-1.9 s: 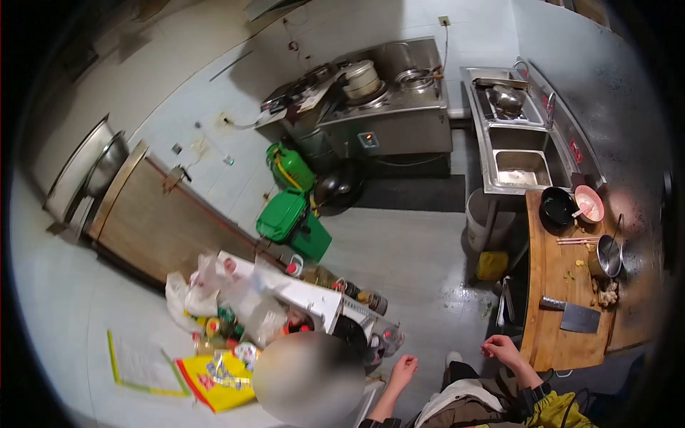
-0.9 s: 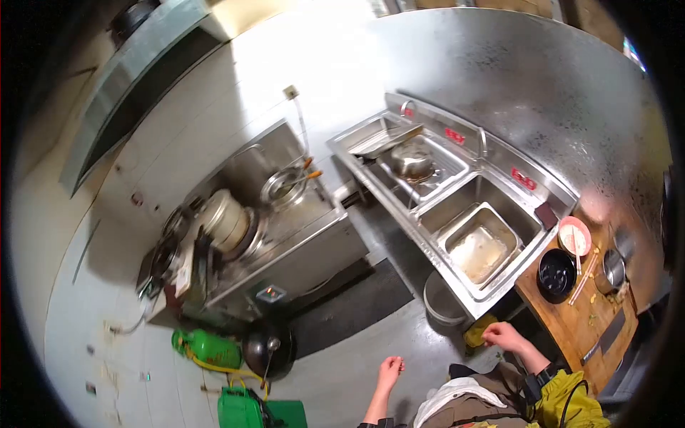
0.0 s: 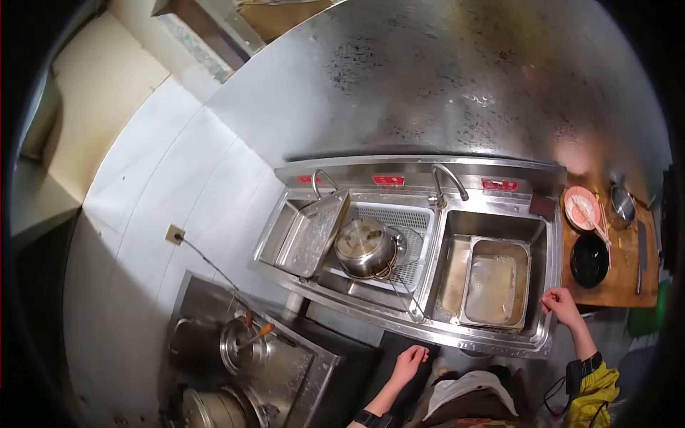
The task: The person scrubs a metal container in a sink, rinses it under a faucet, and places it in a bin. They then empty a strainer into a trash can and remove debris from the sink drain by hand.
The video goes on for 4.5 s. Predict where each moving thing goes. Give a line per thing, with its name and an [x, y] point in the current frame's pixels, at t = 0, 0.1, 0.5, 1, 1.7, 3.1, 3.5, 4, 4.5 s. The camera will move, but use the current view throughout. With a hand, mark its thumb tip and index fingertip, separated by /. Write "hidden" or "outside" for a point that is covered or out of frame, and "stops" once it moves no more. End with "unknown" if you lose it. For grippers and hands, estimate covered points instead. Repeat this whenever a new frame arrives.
deep rectangular steel pan: [497, 282] [497, 282] [497, 282] [497, 282] [497, 282] [487, 252] [491, 261] [509, 262] [495, 269]
dark brown scouring sponge: [543, 208] [543, 208] [543, 208] [543, 208] [543, 208] [543, 208] [543, 208] [543, 208] [526, 212]
left hand: [422, 349]/[426, 353] [422, 339]/[426, 342] [449, 321]/[452, 325] [450, 308]/[454, 309] [431, 194]/[424, 192] [428, 192]/[431, 194] [423, 190]/[429, 194] [438, 239]/[435, 237] [462, 294]/[450, 295]
right hand: [544, 299]/[543, 302] [534, 300]/[534, 303] [532, 298]/[532, 301] [532, 309]/[532, 312] [528, 287]/[531, 289] [505, 265]/[509, 263] [516, 270]/[524, 267] [542, 239]/[545, 229] [528, 225]/[532, 201]

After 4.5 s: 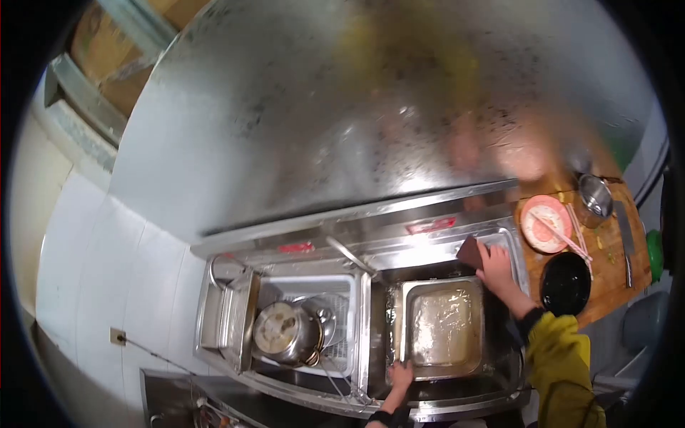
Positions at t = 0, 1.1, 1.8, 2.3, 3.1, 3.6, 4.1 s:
dark brown scouring sponge: [471, 254] [483, 297] [482, 302] [475, 331] [480, 352] [480, 338] [490, 294]
left hand: [410, 361]/[397, 362] [402, 351]/[397, 355] [403, 349]/[397, 353] [411, 353]/[405, 357] [414, 358]/[408, 361] [412, 356]/[406, 359] [408, 358]/[403, 361]
right hand: [476, 274]/[477, 244] [481, 315]/[473, 310] [482, 319]/[474, 312] [465, 338]/[461, 333] [483, 366]/[471, 360] [478, 350]/[472, 345] [489, 312]/[479, 305]

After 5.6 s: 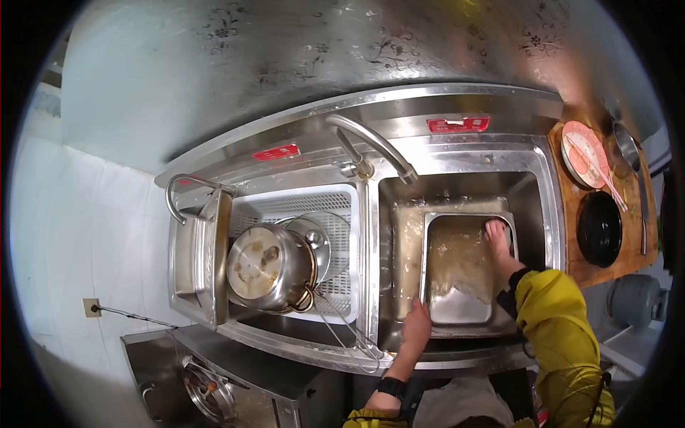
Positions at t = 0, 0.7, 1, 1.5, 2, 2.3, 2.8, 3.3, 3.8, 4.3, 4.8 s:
deep rectangular steel pan: [469, 274] [464, 273] [464, 267] [458, 264] [453, 266] [454, 280] [460, 271] [460, 266] stops
dark brown scouring sponge: [493, 227] [425, 262] [427, 275] [444, 262] [406, 272] [423, 212] [451, 264] [410, 315] [474, 253] [438, 324] [436, 329]
left hand: [427, 305]/[417, 305] [422, 304]/[415, 306] [425, 301]/[419, 304] [420, 305]/[412, 303] [418, 310]/[410, 302] [416, 305]/[405, 298] [404, 307]/[411, 303] [389, 308]/[410, 299] [424, 303]/[422, 307] stops
right hand: [493, 238]/[492, 231] [422, 275]/[425, 261] [422, 289]/[421, 275] [451, 270]/[442, 255] [423, 278]/[400, 273] [435, 220]/[420, 205] [453, 269]/[453, 251] [424, 325]/[405, 319] [475, 266]/[474, 251] [451, 342]/[434, 335] [449, 343]/[431, 338]

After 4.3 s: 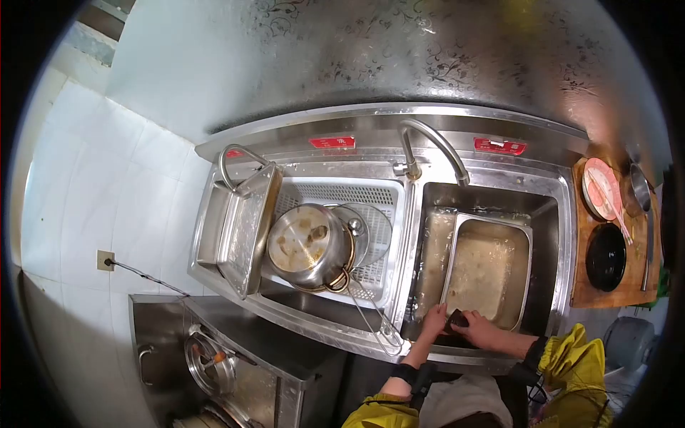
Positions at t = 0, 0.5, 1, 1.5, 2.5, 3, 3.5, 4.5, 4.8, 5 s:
deep rectangular steel pan: [487, 274] [486, 273] [479, 270] [473, 263] [466, 260] [466, 263] [470, 268] stops
dark brown scouring sponge: [457, 320] [455, 324] [466, 323] [510, 314] [499, 215] [472, 275] [504, 292] [438, 307] [437, 292] [442, 268]
left hand: [445, 304]/[442, 310] [443, 301]/[441, 307] [437, 301]/[436, 309] [435, 298]/[431, 305] [433, 302]/[423, 298] [431, 302]/[423, 302] [431, 305]/[422, 304] [428, 297]/[425, 298] [436, 307]/[426, 294] [431, 309]/[425, 297]
right hand: [465, 339]/[452, 330] [465, 339]/[449, 332] [477, 336]/[469, 331] [520, 329]/[506, 318] [506, 231]/[497, 212] [470, 286]/[466, 275] [506, 305]/[502, 297] [434, 311]/[433, 298] [433, 295]/[433, 288] [439, 280]/[440, 275]

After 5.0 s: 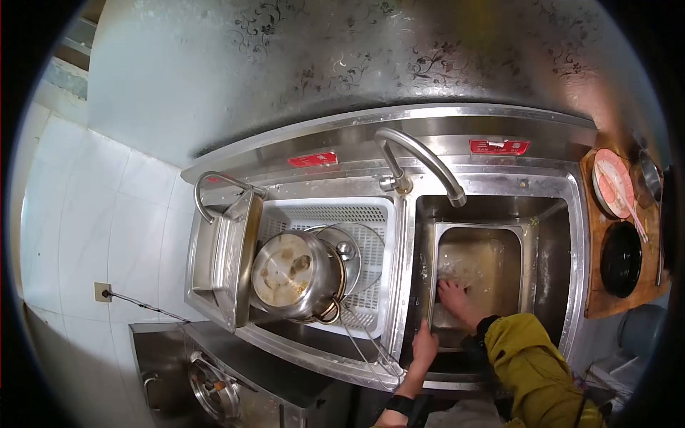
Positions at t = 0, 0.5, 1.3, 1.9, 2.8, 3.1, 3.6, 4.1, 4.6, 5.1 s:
deep rectangular steel pan: [479, 286] [486, 291] [484, 296] [485, 296] [486, 294] [484, 296] [487, 295] [509, 300] [536, 322] [535, 324]
dark brown scouring sponge: [444, 286] [483, 330] [526, 235] [538, 251] [487, 280] [482, 239] [541, 274] [557, 263] [570, 266] [585, 269]
left hand: [433, 333]/[425, 320] [434, 334]/[429, 326] [436, 334]/[430, 325] [435, 336]/[430, 327] [436, 334]/[428, 323] [434, 334]/[428, 324] [441, 331]/[433, 326] [462, 338]/[461, 343] [502, 363]/[494, 371] [505, 371]/[495, 377]
right hand: [442, 299]/[442, 293] [489, 337]/[482, 335] [523, 241]/[524, 233] [535, 256]/[540, 246] [485, 286]/[482, 276] [478, 262]/[474, 255] [532, 282]/[548, 264] [556, 277]/[560, 262] [517, 262]/[526, 233] [500, 255]/[508, 227]

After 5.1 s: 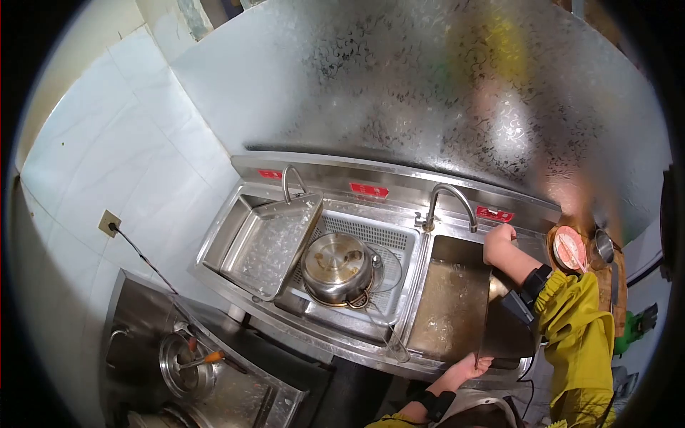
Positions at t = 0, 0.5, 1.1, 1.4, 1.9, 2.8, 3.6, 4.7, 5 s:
deep rectangular steel pan: [510, 306] [504, 288] [497, 280] [498, 270] [497, 260] [506, 260] [502, 263] [493, 321] [471, 321]
dark brown scouring sponge: [540, 281] [550, 279] [542, 297] [541, 291] [539, 283] [548, 278] [538, 280] [544, 283] [480, 320]
metal faucet handle: [420, 221] [420, 221] [420, 221] [420, 221] [414, 215] [418, 215] [422, 215] [437, 220] [437, 220]
left hand: [488, 350]/[481, 355] [463, 329]/[457, 329] [448, 308]/[441, 309] [431, 242]/[423, 240] [419, 203]/[414, 204] [418, 215]/[415, 202] [421, 215]/[421, 206] [440, 343]/[440, 343] [437, 355]/[438, 357]
right hand: [492, 257]/[497, 246] [542, 293]/[548, 282] [532, 305]/[535, 300] [530, 297]/[532, 290] [529, 291]/[530, 282] [539, 287]/[540, 280] [530, 287]/[532, 282] [537, 297]/[544, 283] [477, 332]/[475, 322]

